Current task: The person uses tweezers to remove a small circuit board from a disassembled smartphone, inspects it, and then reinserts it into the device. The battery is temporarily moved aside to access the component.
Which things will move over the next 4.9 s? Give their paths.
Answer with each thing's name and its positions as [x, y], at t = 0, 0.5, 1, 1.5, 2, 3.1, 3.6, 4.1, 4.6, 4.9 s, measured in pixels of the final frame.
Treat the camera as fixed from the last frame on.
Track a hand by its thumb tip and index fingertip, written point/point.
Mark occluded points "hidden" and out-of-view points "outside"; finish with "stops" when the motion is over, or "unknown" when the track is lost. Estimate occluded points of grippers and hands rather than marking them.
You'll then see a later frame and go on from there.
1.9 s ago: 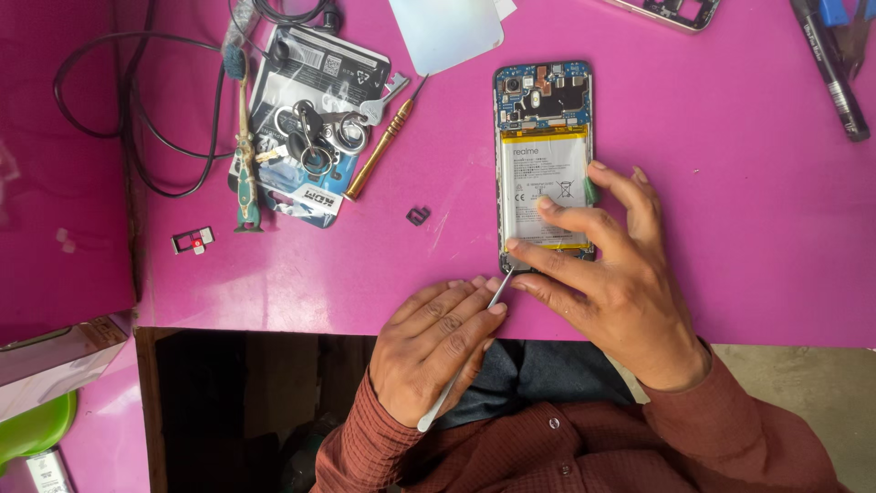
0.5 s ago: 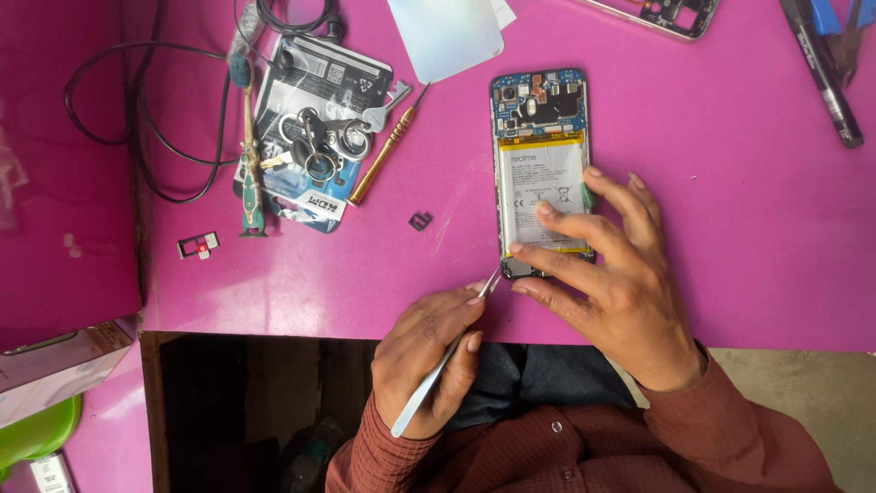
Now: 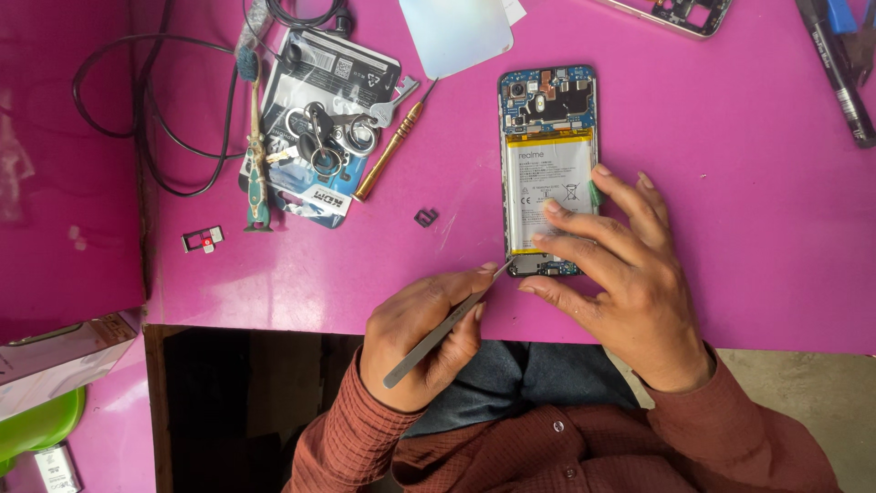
metal tweezers: [446, 326] [446, 295] [432, 298] [424, 310] [447, 326] [475, 346] [469, 349] [462, 347] [471, 330] [457, 332]
left hand: [480, 306]/[484, 276] [477, 294]/[500, 261] [463, 298]/[481, 264] [463, 300]/[462, 273] [483, 313]/[481, 281] [504, 318]/[511, 292] [509, 324]/[507, 300] [502, 318]/[496, 298] [507, 312]/[507, 282] [498, 306]/[497, 279]

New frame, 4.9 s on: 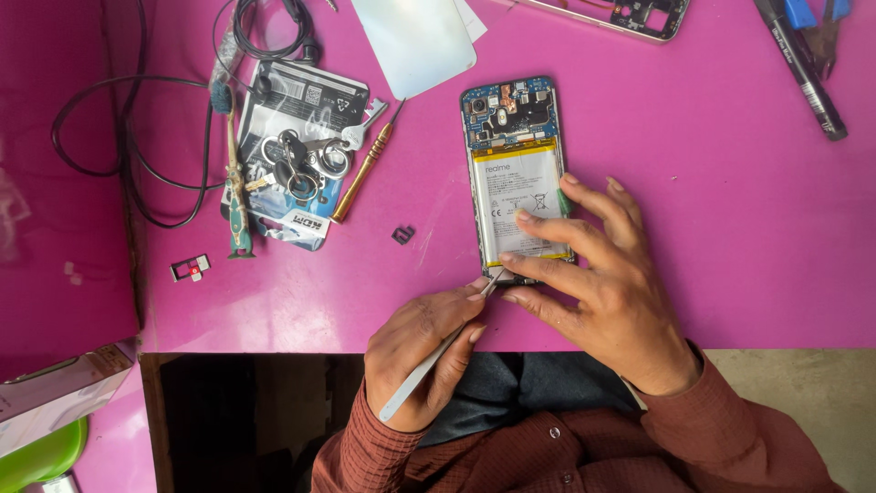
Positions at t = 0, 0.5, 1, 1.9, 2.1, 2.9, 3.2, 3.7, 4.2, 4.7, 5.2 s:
metal tweezers: [439, 351] [393, 354] [367, 305] [354, 250] [359, 240] [389, 353] [509, 414] [407, 351] [451, 339] [478, 330] [476, 331]
small dark circuit module: [508, 275] [520, 253] [427, 194] [414, 189] stops
left hand: [480, 322]/[477, 296] [436, 319]/[416, 296] [389, 284]/[368, 255] [444, 303]/[430, 272] [376, 278]/[353, 249] [398, 382]/[390, 319] [496, 400]/[479, 371] [432, 320]/[410, 319] [494, 319]/[466, 278] [514, 304]/[488, 273] [512, 304]/[485, 276]
right hand: [515, 302]/[508, 266] [526, 269]/[527, 246] [453, 212]/[446, 179] [564, 292]/[572, 271] [579, 275]/[583, 259] [577, 272]/[575, 254] [570, 280]/[574, 258] [572, 285]/[560, 262] [576, 286]/[556, 258] [571, 284]/[558, 257] [564, 291]/[556, 254]

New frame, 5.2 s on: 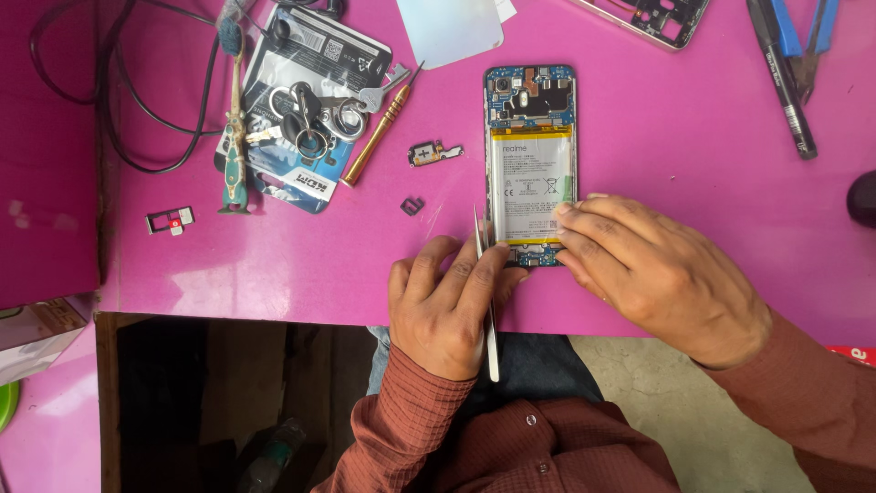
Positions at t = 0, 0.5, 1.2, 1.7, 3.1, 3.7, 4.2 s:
metal tweezers: [486, 293] [486, 293] [513, 353] [507, 347] [499, 339] [494, 272] [548, 200]
silver phone battery with yellow edges: [532, 186] [532, 186] [532, 186] [532, 186] [532, 186] [532, 186] [545, 173]
left hand: [518, 271]/[497, 241] [516, 269]/[496, 240] [524, 329]/[509, 308] [522, 319]/[512, 303] [520, 315]/[511, 304] [517, 267]/[525, 224] [556, 211]/[567, 173]
right hand: [567, 263]/[564, 226] [571, 251]/[567, 230] [543, 281]/[547, 241] [545, 272]/[549, 234] [563, 236]/[561, 216] [589, 245]/[601, 208] [582, 199]/[603, 198]

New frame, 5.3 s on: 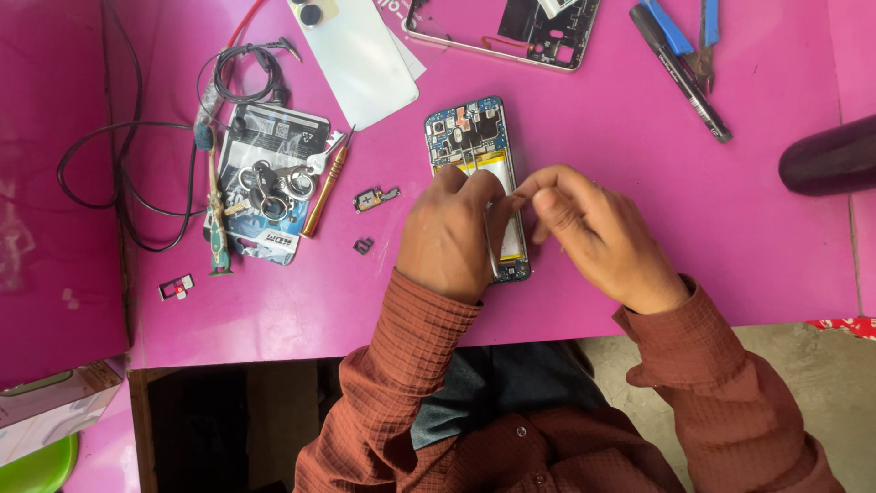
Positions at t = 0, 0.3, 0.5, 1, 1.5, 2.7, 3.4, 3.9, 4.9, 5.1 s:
metal tweezers: [485, 212] [479, 208] [482, 208] [482, 209] [402, 231] [385, 305] [466, 348] [457, 345] [426, 316] [425, 316]
silver phone battery with yellow edges: [493, 192] [488, 195] [490, 198] [490, 192] [445, 210] [426, 202] stops
left hand: [513, 202]/[489, 202] [502, 204]/[486, 204] [501, 205]/[483, 205] [506, 202]/[487, 202] [430, 195]/[427, 209] [405, 279]/[403, 254] [485, 327]/[476, 302] [478, 325]/[468, 300] [460, 309]/[456, 286] [460, 306]/[456, 283]
right hand: [536, 193]/[523, 198] [506, 251]/[530, 194] [517, 238]/[530, 195] [520, 227]/[521, 168] [524, 221]/[518, 187] [504, 303]/[514, 257] [528, 260]/[525, 246] [515, 288]/[514, 250] [514, 292]/[508, 256] [513, 291]/[508, 255]

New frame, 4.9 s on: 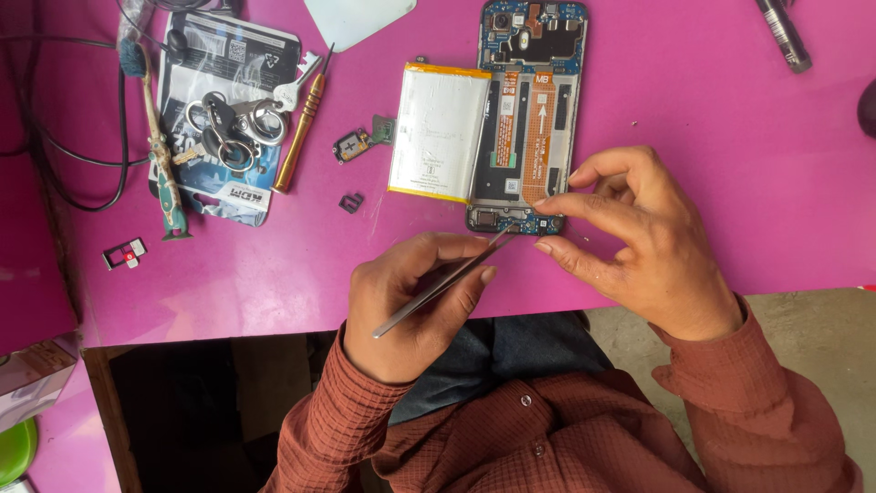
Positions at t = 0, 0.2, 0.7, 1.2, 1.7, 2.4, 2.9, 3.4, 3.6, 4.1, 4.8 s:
metal tweezers: [442, 283] [442, 285] [445, 281] [448, 275] [475, 293] [512, 322] [513, 319] [466, 323] [470, 323] stops
left hand: [484, 276]/[479, 247] [485, 273]/[480, 244] [489, 268]/[484, 239] [491, 264]/[488, 237] [509, 264]/[507, 243] [518, 286]/[521, 267] [518, 284]/[520, 269] [493, 282]/[484, 270] [498, 285]/[491, 272] stops

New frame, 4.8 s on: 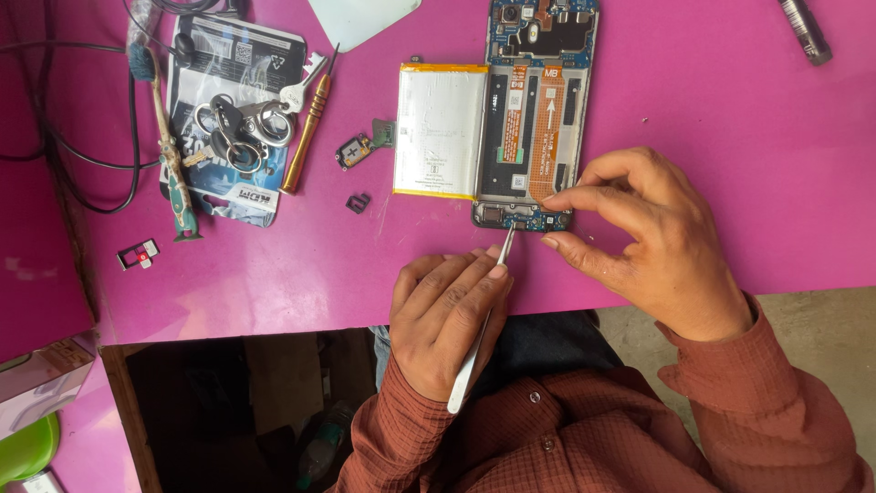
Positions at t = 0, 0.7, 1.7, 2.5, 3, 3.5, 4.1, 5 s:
metal tweezers: [482, 320] [500, 326] [453, 269] [477, 314] [492, 317] [496, 315] [483, 314] [498, 322]
left hand: [505, 279]/[500, 266] [507, 288]/[510, 273] [486, 262]/[488, 232] [497, 274]/[502, 251] [499, 285]/[511, 252] [503, 280]/[516, 256] [500, 275]/[510, 255] [528, 298]/[533, 268]
right hand: [550, 241]/[555, 202] [530, 238]/[530, 204] [525, 233]/[534, 210] [526, 232]/[536, 205] [525, 231]/[532, 205] [527, 230]/[530, 204] [560, 244]/[554, 196] [569, 231]/[551, 202]

